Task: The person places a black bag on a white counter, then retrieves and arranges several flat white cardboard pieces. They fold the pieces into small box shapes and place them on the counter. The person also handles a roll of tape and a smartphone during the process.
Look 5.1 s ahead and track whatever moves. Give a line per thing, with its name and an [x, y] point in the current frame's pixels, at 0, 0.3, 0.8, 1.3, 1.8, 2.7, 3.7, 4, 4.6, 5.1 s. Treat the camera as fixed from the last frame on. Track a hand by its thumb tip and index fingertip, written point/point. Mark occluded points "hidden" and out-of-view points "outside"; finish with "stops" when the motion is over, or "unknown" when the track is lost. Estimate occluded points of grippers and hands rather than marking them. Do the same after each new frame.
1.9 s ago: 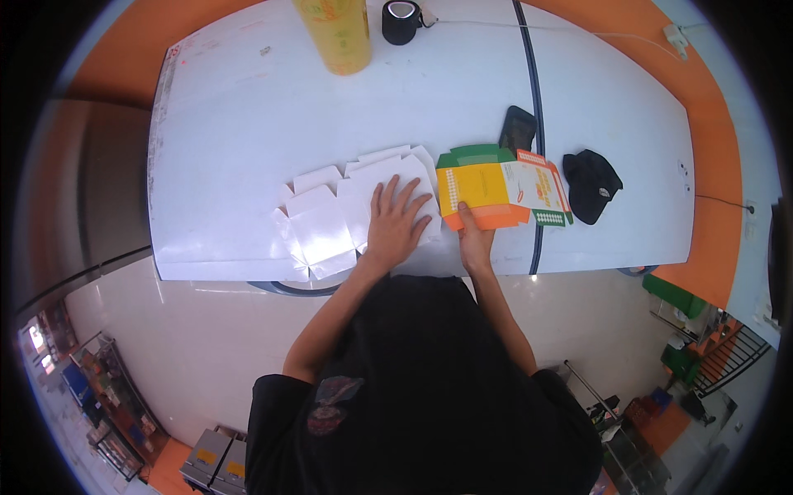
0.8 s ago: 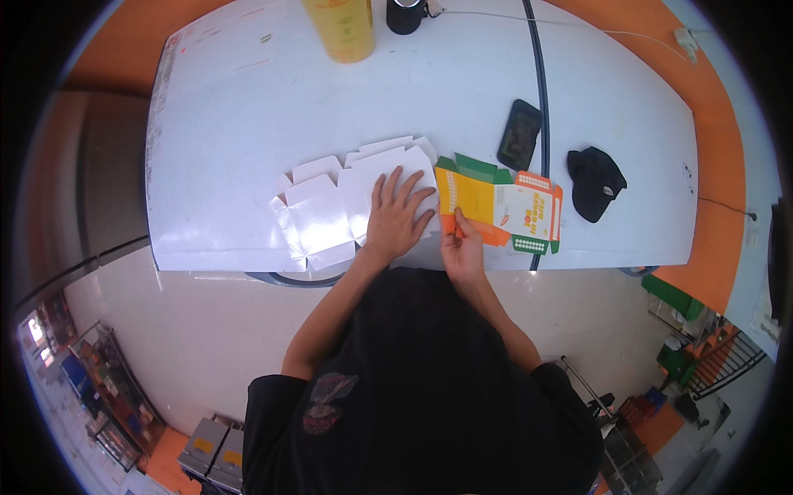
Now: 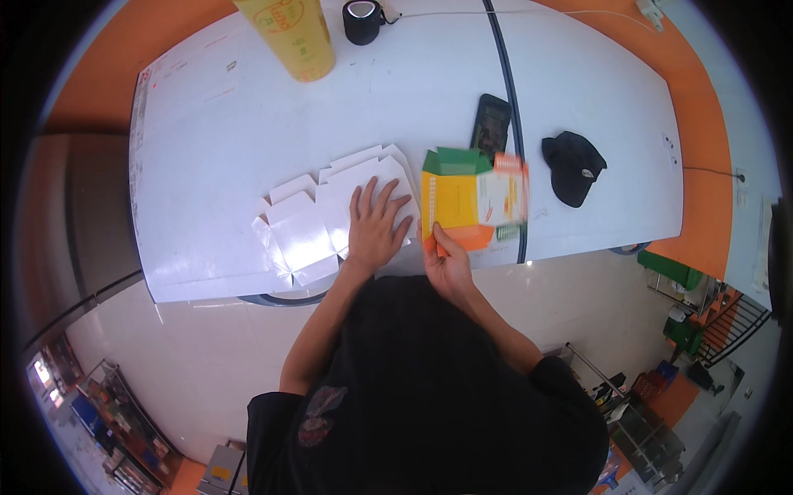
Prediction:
orange, yellow and green printed box blank with white back: [476, 199] [405, 159] [299, 235] [313, 228] [320, 226] stops
left hand: [407, 220]/[405, 197] [297, 209]/[331, 182] [273, 272]/[270, 240] [355, 228]/[361, 180] [375, 208]/[406, 181] [374, 192]/[394, 139] [328, 240]/[313, 233] [327, 241]/[312, 234] [324, 244]/[309, 234] [303, 239]/[264, 215]
right hand: [437, 224]/[434, 212] [383, 263]/[384, 237] [429, 189]/[427, 170] [418, 190]/[420, 186] [423, 187]/[421, 189] [471, 158]/[454, 160] outside outside outside [512, 127]/[513, 111]

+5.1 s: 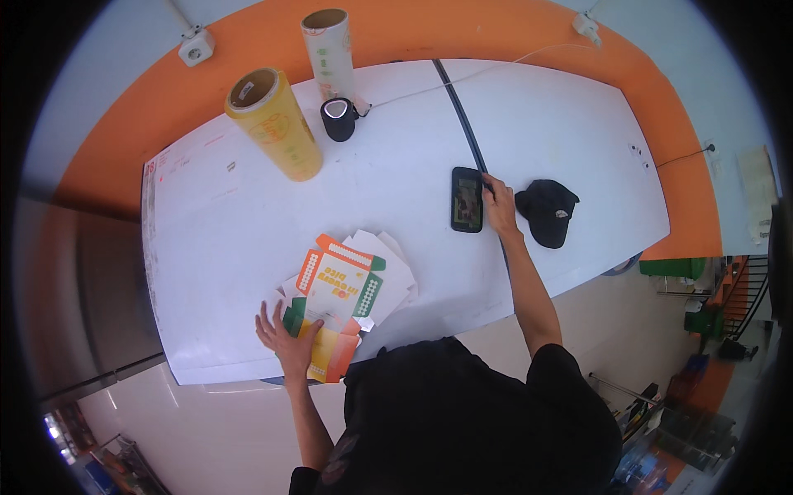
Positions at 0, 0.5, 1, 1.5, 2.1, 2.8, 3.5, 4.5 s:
orange, yellow and green printed box blank with white back: [333, 306] [333, 306] [326, 312] [360, 295] [357, 309] [348, 291] [351, 298] [348, 290]
stack of flat white cardboard box blanks: [389, 275] [389, 275] [389, 275] [389, 275] [389, 275] [343, 301] [350, 303] [345, 293]
left hand: [317, 324]/[279, 305] [286, 352]/[256, 358] [285, 356]/[274, 354] [309, 374]/[319, 365] [305, 350]/[296, 346] [273, 356]/[301, 336] [317, 329]/[296, 340] [307, 334]/[293, 322]
right hand: [487, 190]/[485, 174] [483, 187]/[481, 176] [480, 188]/[492, 176] [423, 233]/[413, 240] [406, 261]/[405, 250] [301, 340]/[302, 342] [394, 248]/[399, 229] [417, 257]/[419, 238]

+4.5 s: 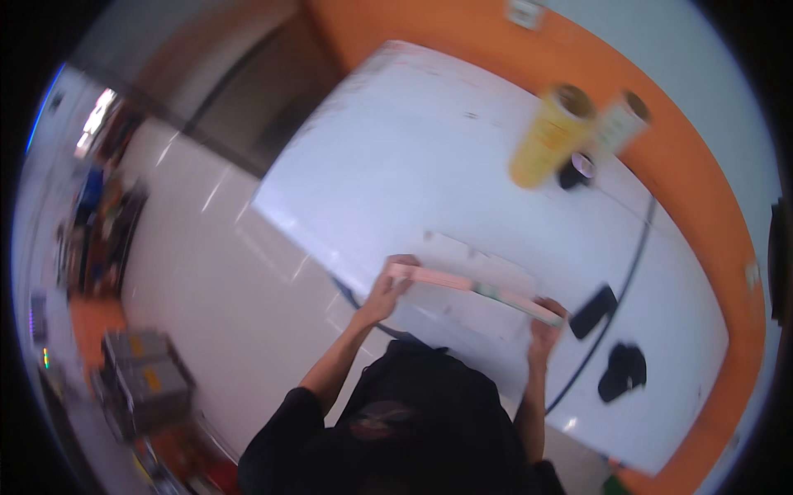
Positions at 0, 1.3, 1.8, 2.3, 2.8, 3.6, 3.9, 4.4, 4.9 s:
orange, yellow and green printed box blank with white back: [475, 287] [391, 178] [400, 179] stops
stack of flat white cardboard box blanks: [475, 287] [389, 182] [401, 184] stops
single glossy white cardboard box blank: [471, 264] [499, 289] [496, 300] [495, 310] [494, 315] [489, 313] stops
left hand: [413, 283]/[413, 264] [350, 201]/[334, 207] [413, 266]/[404, 256] [414, 268]/[413, 264] [411, 278]/[406, 276] [397, 276]/[400, 279] [389, 275]/[394, 278] stops
right hand: [536, 315]/[547, 305] [511, 319]/[525, 312] [514, 316]/[518, 314] [505, 335]/[513, 327] stops

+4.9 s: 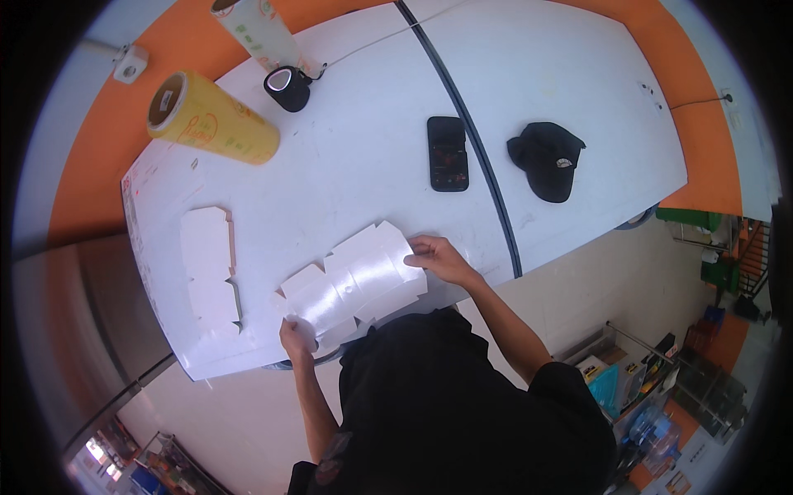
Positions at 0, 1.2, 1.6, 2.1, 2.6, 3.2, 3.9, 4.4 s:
right hand: [406, 260]/[403, 247] [407, 260]/[404, 247] [408, 260]/[404, 245] [410, 258]/[405, 241] [415, 248]/[412, 233] [475, 170]/[480, 158] [468, 172]/[466, 158] [470, 173]/[469, 154]

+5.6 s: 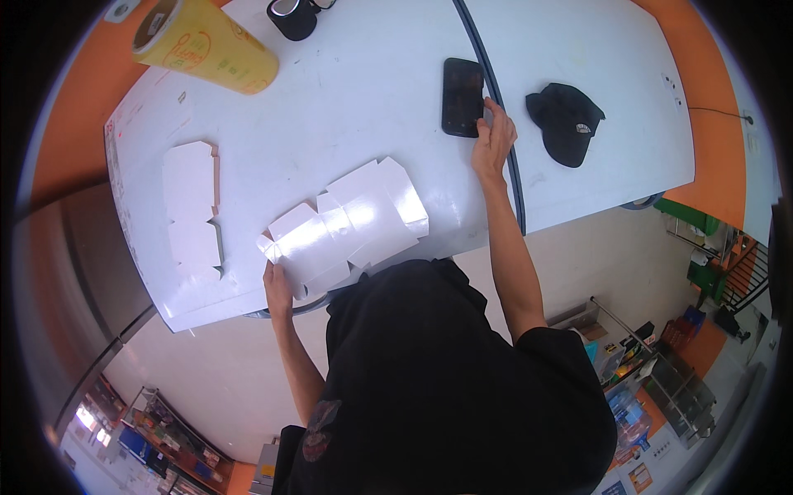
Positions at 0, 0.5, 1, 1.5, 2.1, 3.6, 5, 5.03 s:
left hand: [278, 265]/[278, 247] [278, 265]/[279, 252] [274, 266]/[275, 254] [278, 263]/[270, 258] [277, 268]/[265, 259] [275, 270]/[276, 268] stops
right hand: [482, 121]/[486, 100] [482, 121]/[487, 102] [475, 116]/[481, 102] [473, 114]/[476, 113] [447, 108]/[468, 91] stops

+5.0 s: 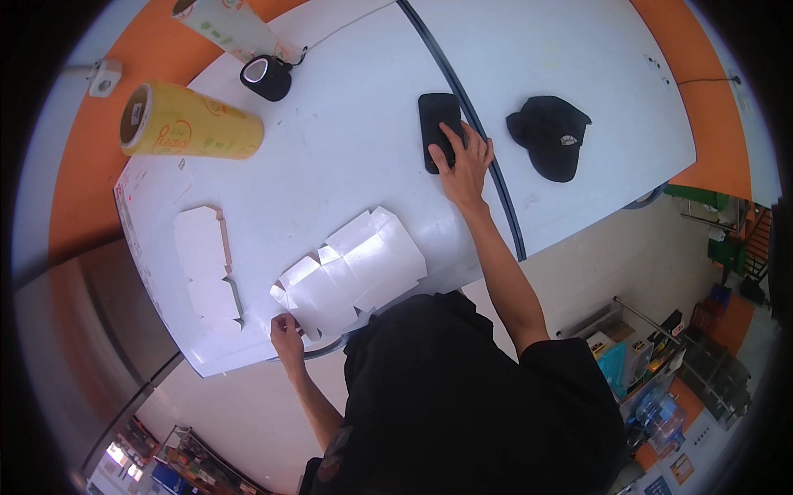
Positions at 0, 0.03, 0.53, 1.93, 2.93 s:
right hand: [430, 148]/[445, 126] [430, 148]/[445, 127] [439, 143]/[459, 125] stops

